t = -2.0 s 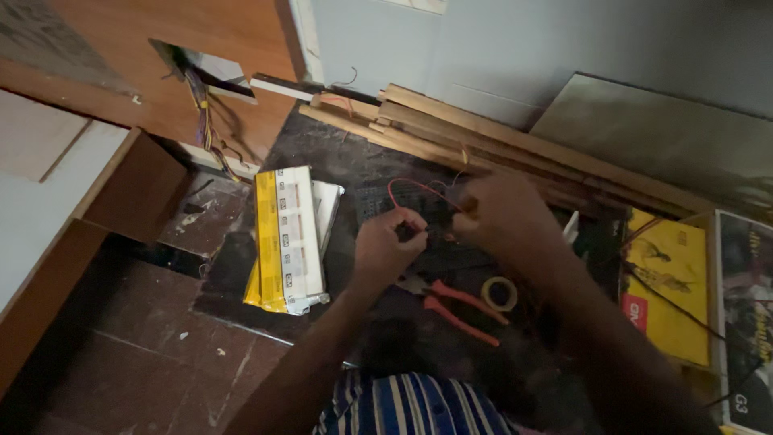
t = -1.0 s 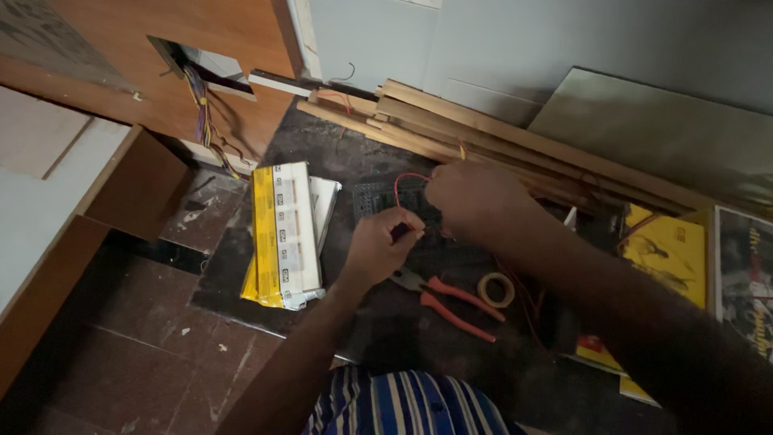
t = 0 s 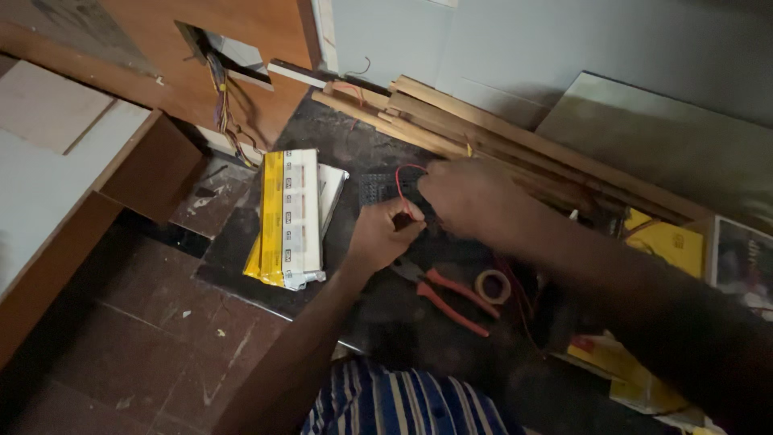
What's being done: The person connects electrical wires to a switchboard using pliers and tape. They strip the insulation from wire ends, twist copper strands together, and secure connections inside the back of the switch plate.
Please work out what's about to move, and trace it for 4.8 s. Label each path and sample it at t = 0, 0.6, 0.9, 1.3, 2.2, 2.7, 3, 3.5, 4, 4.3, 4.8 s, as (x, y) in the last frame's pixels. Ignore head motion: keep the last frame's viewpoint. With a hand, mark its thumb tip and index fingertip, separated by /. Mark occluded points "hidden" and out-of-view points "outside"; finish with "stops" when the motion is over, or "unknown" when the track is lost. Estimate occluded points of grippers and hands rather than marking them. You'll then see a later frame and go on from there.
right hand: (437, 209)/(436, 199) (450, 233)/(449, 212) (439, 227)/(449, 206) (432, 227)/(438, 199) (432, 234)/(451, 217) (427, 224)/(435, 197) (425, 225)/(436, 193) (444, 226)/(460, 216) (438, 230)/(456, 217) (431, 230)/(449, 210) (431, 232)/(448, 215)

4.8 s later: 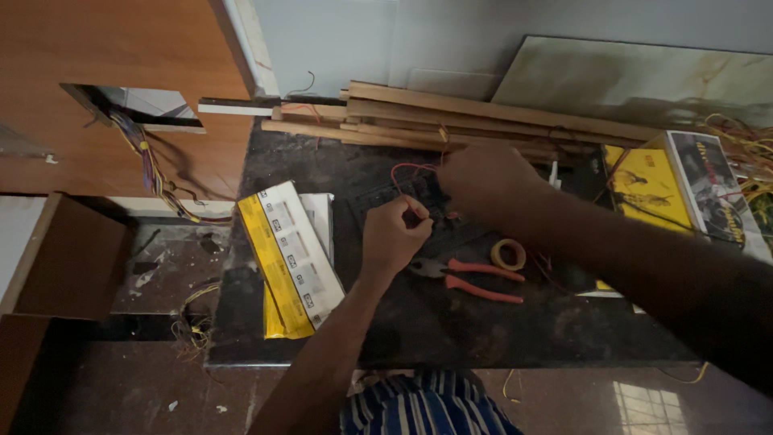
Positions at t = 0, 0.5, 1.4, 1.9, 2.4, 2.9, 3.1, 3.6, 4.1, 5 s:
left hand: (430, 220)/(422, 213) (432, 219)/(424, 214) (431, 224)/(428, 220) (432, 219)/(425, 215) (431, 220)/(424, 216) (431, 221)/(423, 213) (432, 222)/(420, 211) (438, 220)/(422, 215) (439, 226)/(436, 205) (430, 234)/(433, 210)
right hand: (456, 217)/(466, 196) (460, 212)/(476, 203) (455, 210)/(462, 189) (457, 215)/(470, 197) (462, 212)/(458, 192) (465, 211)/(460, 190) (446, 196)/(453, 185) (436, 214)/(443, 199) (452, 196)/(454, 184) (451, 215)/(463, 197)

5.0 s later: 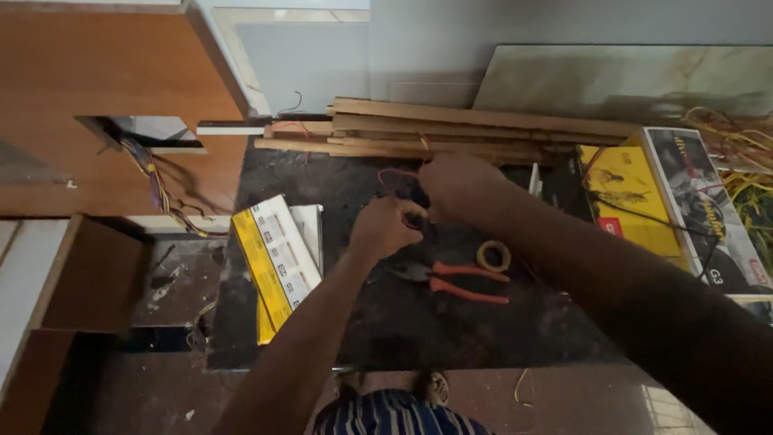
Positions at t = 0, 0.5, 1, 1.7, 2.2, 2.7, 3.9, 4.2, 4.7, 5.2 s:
yellow screwdriver: hidden hidden hidden hidden hidden hidden hidden hidden (434, 210) (435, 248)
left hand: (418, 239)/(422, 215) (417, 238)/(421, 215) (419, 233)/(421, 210) (420, 234)/(423, 210) (419, 236)/(422, 217) (420, 235)/(420, 213) (416, 232)/(416, 213) (415, 234)/(415, 217) (414, 236)/(409, 210) (386, 216)/(394, 198)
right hand: (433, 219)/(445, 202) (435, 206)/(442, 205) (426, 213)/(443, 204) (428, 207)/(443, 197) (434, 212)/(439, 198) (430, 213)/(438, 203) (427, 211)/(434, 202) (442, 213)/(453, 219) (481, 232)/(478, 218) (440, 253)/(438, 231)

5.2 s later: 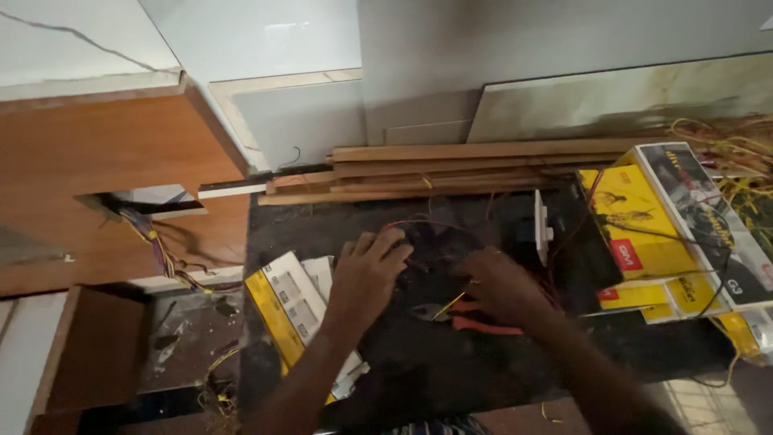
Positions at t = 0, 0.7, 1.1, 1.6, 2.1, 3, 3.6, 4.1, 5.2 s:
red-handled pliers: (466, 318) (466, 318) (471, 313) (522, 362) (472, 326) (461, 325) (466, 324) (487, 307) (497, 320)
yellow screwdriver: (457, 298) (518, 272) stops
short red wire: (408, 221) (412, 223) (421, 221) (419, 216) (431, 233) (432, 234) (431, 230) (448, 260) (455, 295)
left hand: (400, 266)/(407, 248) (404, 273)/(406, 272) (404, 272)/(415, 267) (422, 264)/(415, 256) (433, 257)/(433, 258) (434, 277)/(426, 274) (417, 261)/(414, 257) (394, 209)/(403, 216) (459, 298)/(461, 293)
right hand: (456, 294)/(451, 271) (455, 304)/(453, 290) (476, 339)/(474, 295) (514, 366)/(494, 361) (470, 357)/(455, 350) (447, 335)/(450, 348) (450, 327)/(442, 360) (475, 333)/(461, 338) (486, 328)/(497, 316)

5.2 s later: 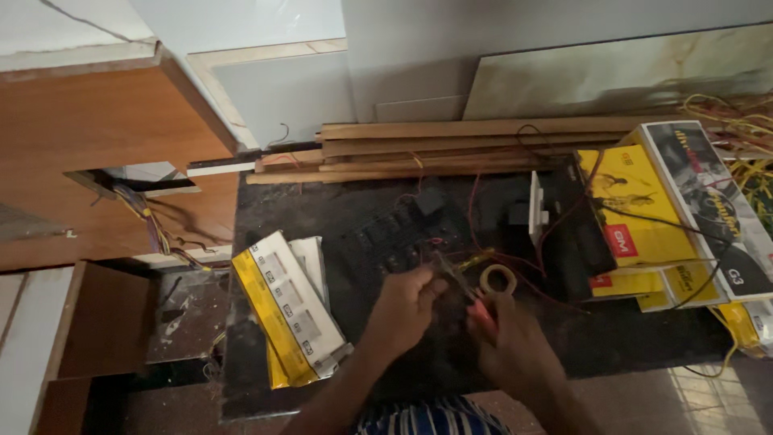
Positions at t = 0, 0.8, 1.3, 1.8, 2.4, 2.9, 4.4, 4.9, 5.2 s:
red-handled pliers: (475, 307) (475, 315) (481, 280) (473, 284) (463, 282) (464, 279) stops
short red wire: (437, 280) (443, 300) (426, 300) (428, 245) (432, 248) (432, 254) (438, 247) stops
left hand: (441, 283)/(444, 278) (464, 299)/(427, 311) (414, 278)/(411, 285) (426, 248)/(433, 245) (430, 254)/(424, 263) (444, 269)/(430, 266) (434, 251)/(435, 257) (440, 255)/(430, 263) (459, 263)/(421, 259)
right hand: (468, 314)/(481, 301) (475, 335)/(488, 349) (470, 291)/(465, 293) (461, 303)/(463, 308) (464, 299)/(464, 292) (464, 297)/(473, 291) (466, 290)/(472, 288) (468, 286)/(473, 299) (462, 287)/(472, 299)

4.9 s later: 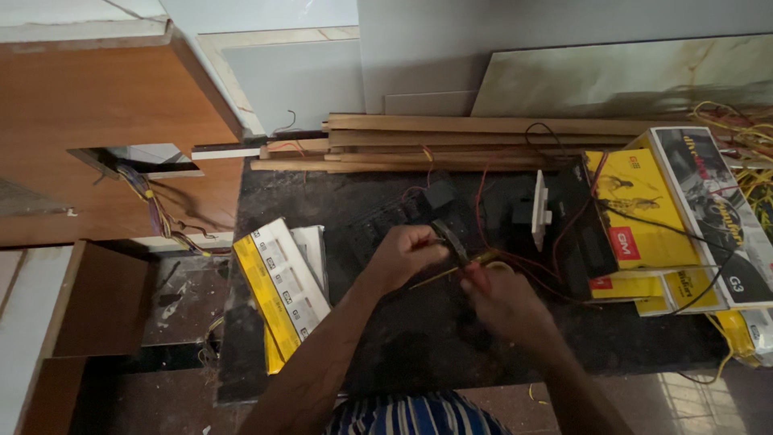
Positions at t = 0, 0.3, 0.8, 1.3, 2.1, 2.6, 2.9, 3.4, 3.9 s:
red-handled pliers: (472, 273) (473, 273) (478, 277) (452, 331) (446, 329) stops
short red wire: (440, 242) (440, 242) (446, 242) (414, 269) (411, 275) (429, 270) (428, 271) (431, 272) (432, 264)
left hand: (444, 250)/(434, 257) (463, 258)/(424, 253) (459, 252)/(425, 260) (379, 226)/(385, 218) (405, 231)/(409, 228) (429, 250)/(436, 249) (433, 253)/(441, 251) (427, 256)/(436, 258) (423, 255)/(431, 255)
right hand: (471, 282)/(475, 295) (465, 282)/(474, 295) (475, 266)/(463, 282) (457, 362)/(449, 315) (420, 246)/(423, 242) (443, 260)/(443, 249) (447, 259)/(444, 249) (443, 258)/(440, 253) (442, 252)/(437, 261)

